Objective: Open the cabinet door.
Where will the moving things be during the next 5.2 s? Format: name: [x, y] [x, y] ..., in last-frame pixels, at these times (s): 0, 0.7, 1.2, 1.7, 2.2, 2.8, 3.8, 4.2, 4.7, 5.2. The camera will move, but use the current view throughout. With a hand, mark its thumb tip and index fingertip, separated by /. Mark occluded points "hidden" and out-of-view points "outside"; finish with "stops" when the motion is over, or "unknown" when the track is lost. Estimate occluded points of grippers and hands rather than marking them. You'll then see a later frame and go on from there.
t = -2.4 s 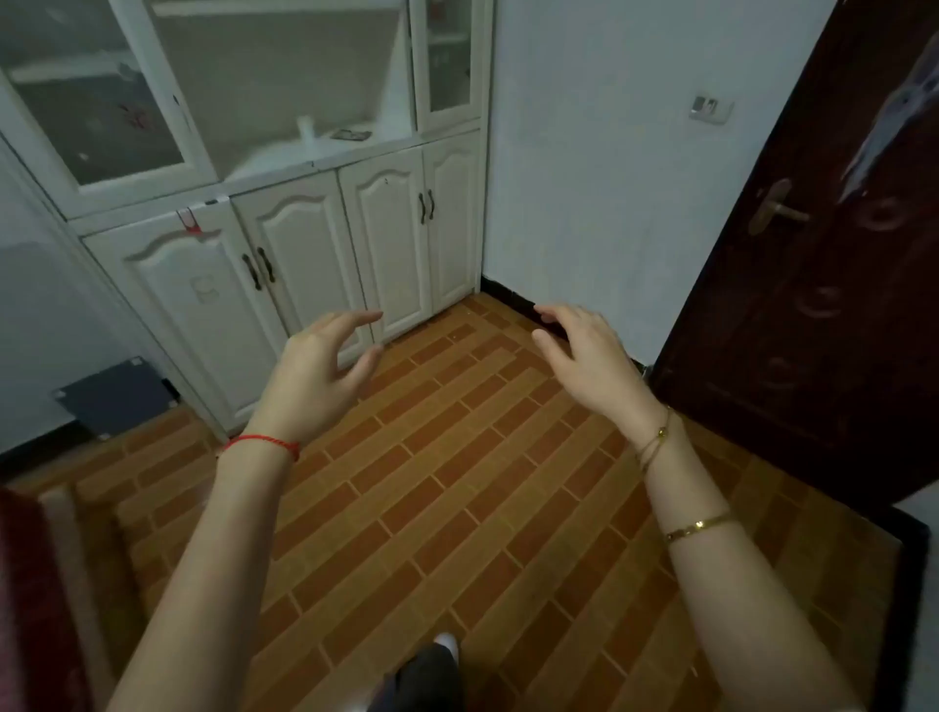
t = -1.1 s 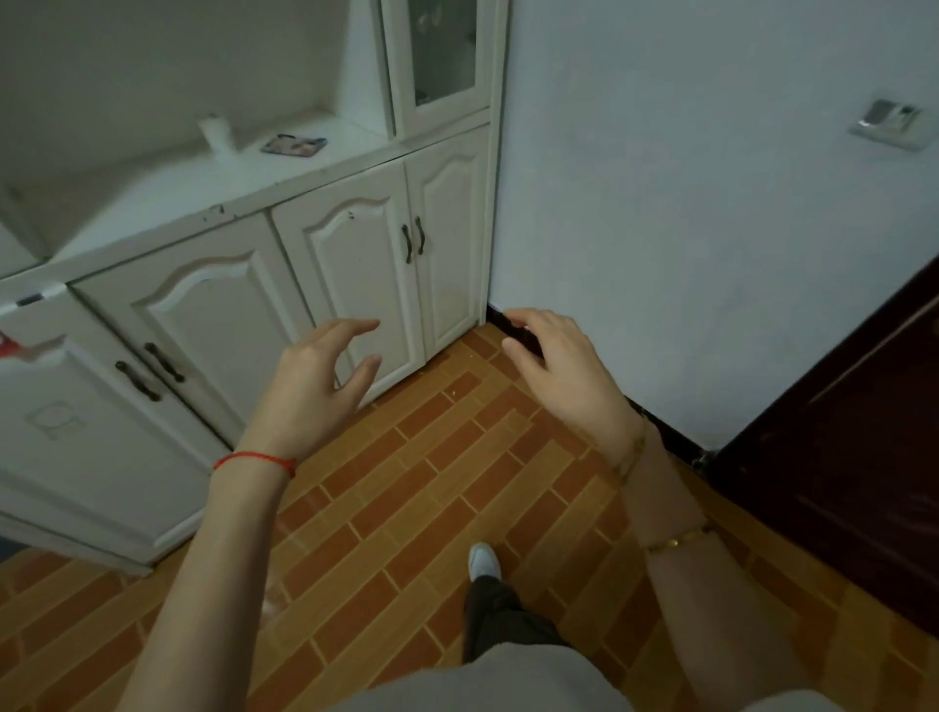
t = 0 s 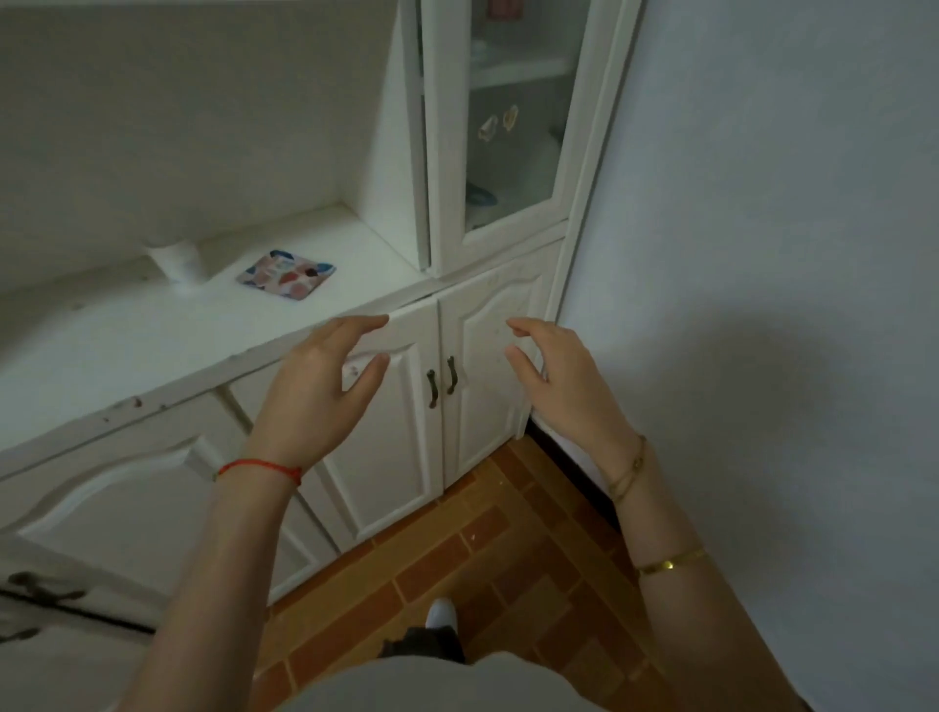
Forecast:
white cabinet door with glass pane and stickers: [518, 110] [518, 110] [518, 110] [518, 110] outside outside outside outside outside outside
left hand: [385, 358]/[386, 319] [409, 144]/[404, 105] outside outside outside outside [770, 3]/outside [838, 18]/outside [870, 34]/outside [868, 37]/outside
right hand: [512, 348]/[510, 323] [492, 141]/[494, 120] outside outside outside outside outside outside outside outside

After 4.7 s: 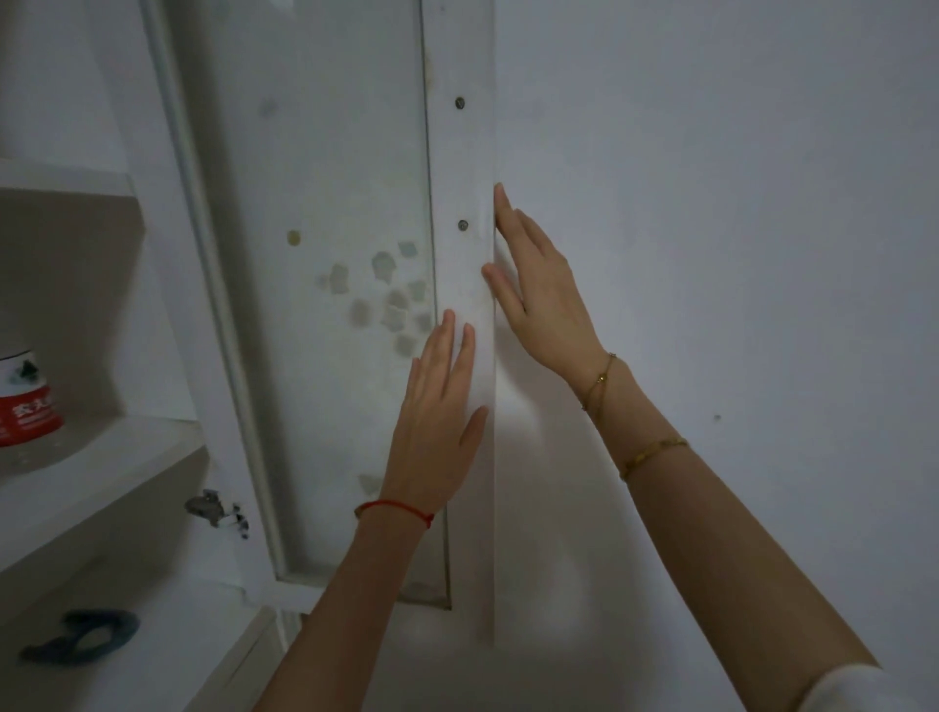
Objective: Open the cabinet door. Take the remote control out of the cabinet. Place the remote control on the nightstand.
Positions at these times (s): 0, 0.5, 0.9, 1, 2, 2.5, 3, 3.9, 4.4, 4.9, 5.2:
white cabinet door with glass pane and stickers: [330, 257] [339, 265] [271, 341] [271, 341] [271, 341] [271, 341] [271, 341] [271, 341] [271, 341] hidden hidden
white air conditioner remote with screen: outside outside outside outside outside outside outside [147, 697] outside hidden hidden
left hand: [481, 400]/[462, 328] [481, 405]/[463, 335] [346, 423]/[323, 371] [262, 447]/[228, 393] outside outside outside outside outside unknown
right hand: [489, 260]/[506, 192] [498, 261]/[510, 208] [377, 309]/[377, 266] [305, 336]/[305, 291] outside outside outside outside/[135, 708] outside unknown

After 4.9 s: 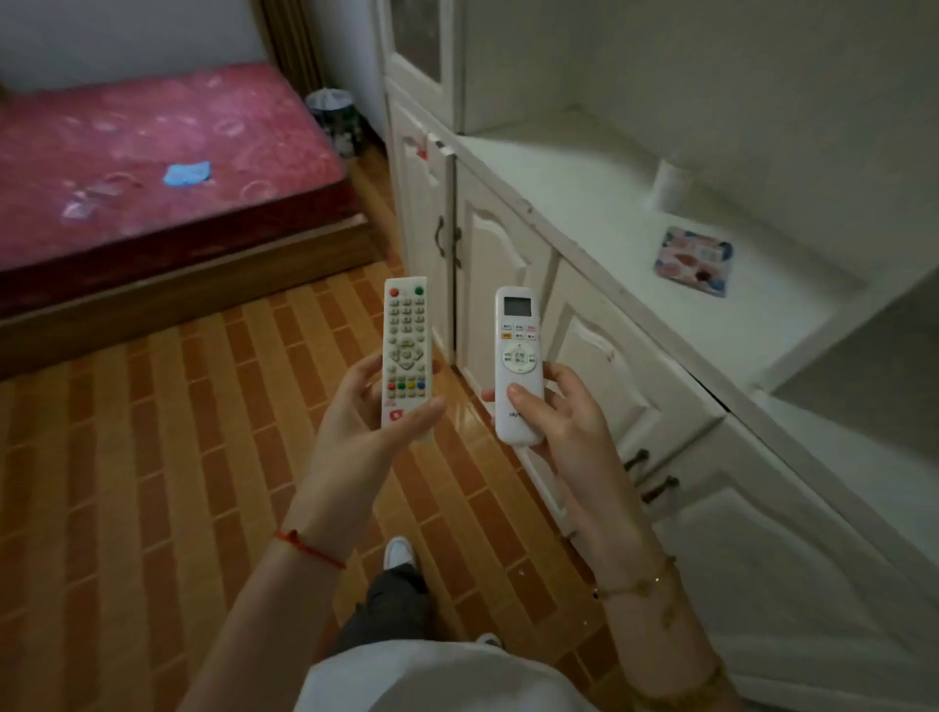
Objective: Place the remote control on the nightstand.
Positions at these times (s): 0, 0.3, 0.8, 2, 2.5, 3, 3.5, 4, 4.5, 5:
TV remote with colored buttons: [406, 354] [278, 335] [40, 278] outside outside outside outside outside outside outside
white air conditioner remote with screen: [518, 364] [389, 330] [170, 257] outside outside outside outside outside outside outside
left hand: [445, 412]/[408, 347] [318, 379]/[281, 334] [77, 298]/[38, 274] outside outside outside outside outside outside outside
right hand: [509, 388]/[517, 362] [380, 349]/[391, 325] [157, 272]/[166, 255] outside outside outside outside outside outside outside

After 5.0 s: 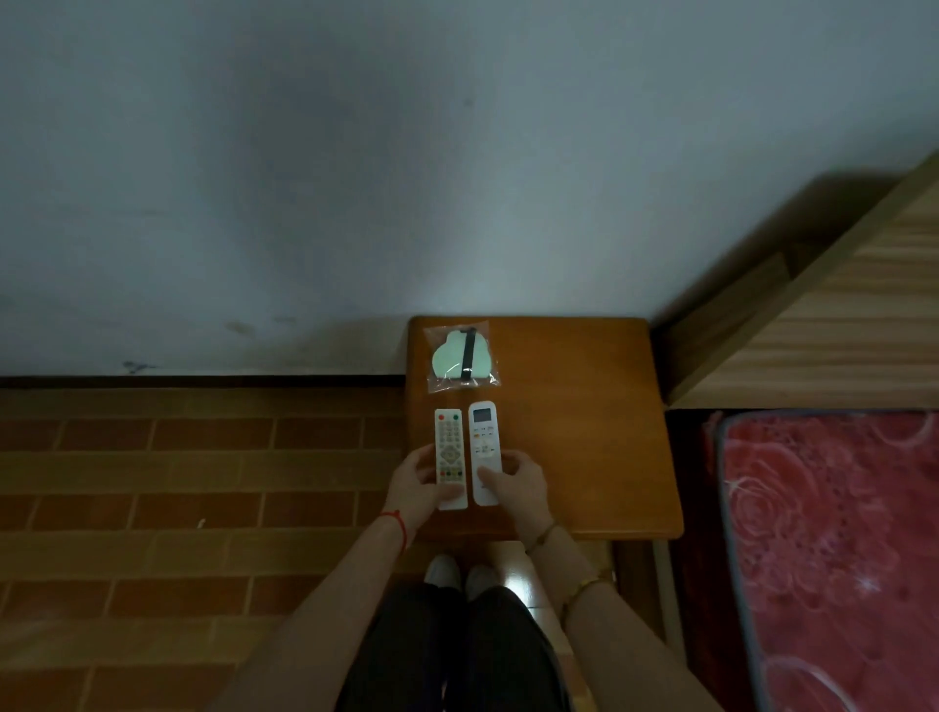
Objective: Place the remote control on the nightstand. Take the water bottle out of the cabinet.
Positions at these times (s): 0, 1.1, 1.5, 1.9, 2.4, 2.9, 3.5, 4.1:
white air conditioner remote with screen: [486, 452] [468, 459] [470, 460] [470, 464] [470, 464] [470, 464] hidden hidden
left hand: [461, 493]/[440, 450] [452, 490]/[433, 461] [450, 495]/[434, 461] [426, 483]/[414, 444] [294, 597]/[275, 483] outside unknown
right hand: [480, 470]/[495, 456] [473, 478]/[483, 461] [477, 478]/[485, 467] [496, 465]/[510, 435] [511, 524]/[524, 435] [113, 704]/[152, 544] unknown

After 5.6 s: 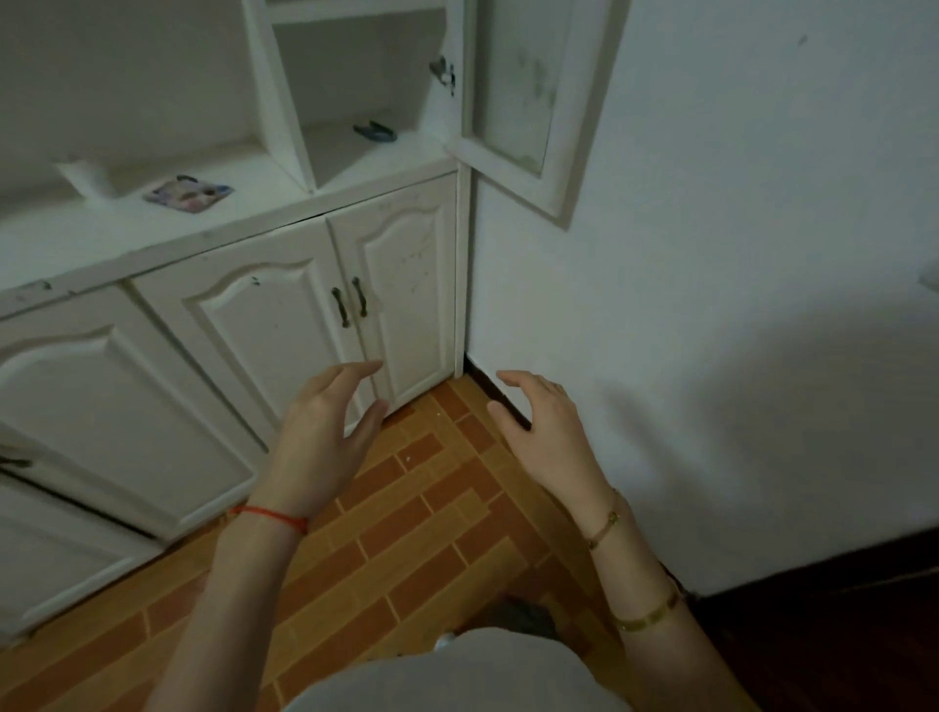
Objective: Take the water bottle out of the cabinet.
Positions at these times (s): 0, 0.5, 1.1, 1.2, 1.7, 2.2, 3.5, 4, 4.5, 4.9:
water bottle with red cap: hidden hidden outside outside outside outside outside [286, 2] [224, 109] [147, 220]
left hand: [386, 403]/[379, 366] [391, 273]/[386, 249] [393, 134]/[384, 113] [391, 120]/[382, 98] outside outside outside [326, 45]/[317, 24] [292, 147]/[280, 139] [237, 248]/[210, 242]
right hand: [492, 398]/[496, 372] [465, 291]/[467, 275] [441, 135]/[438, 121] [435, 124]/[433, 110] outside outside outside outside [268, 23]/[254, 27] [181, 126]/[165, 134]

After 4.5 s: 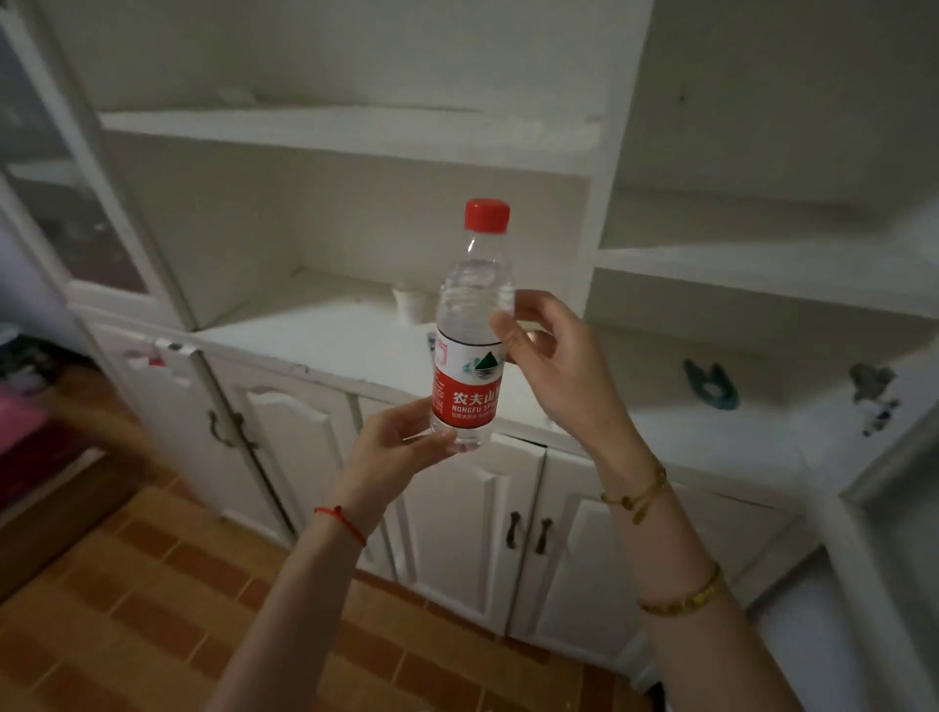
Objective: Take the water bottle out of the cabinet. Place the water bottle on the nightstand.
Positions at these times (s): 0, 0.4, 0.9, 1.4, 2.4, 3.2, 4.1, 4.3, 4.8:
water bottle with red cap: [474, 330] [299, 410] outside outside outside hidden hidden hidden hidden
left hand: [452, 438]/[460, 412] [274, 526]/[281, 488] outside outside outside unknown
right hand: [494, 312]/[495, 300] [277, 399]/[291, 383] outside outside outside unknown

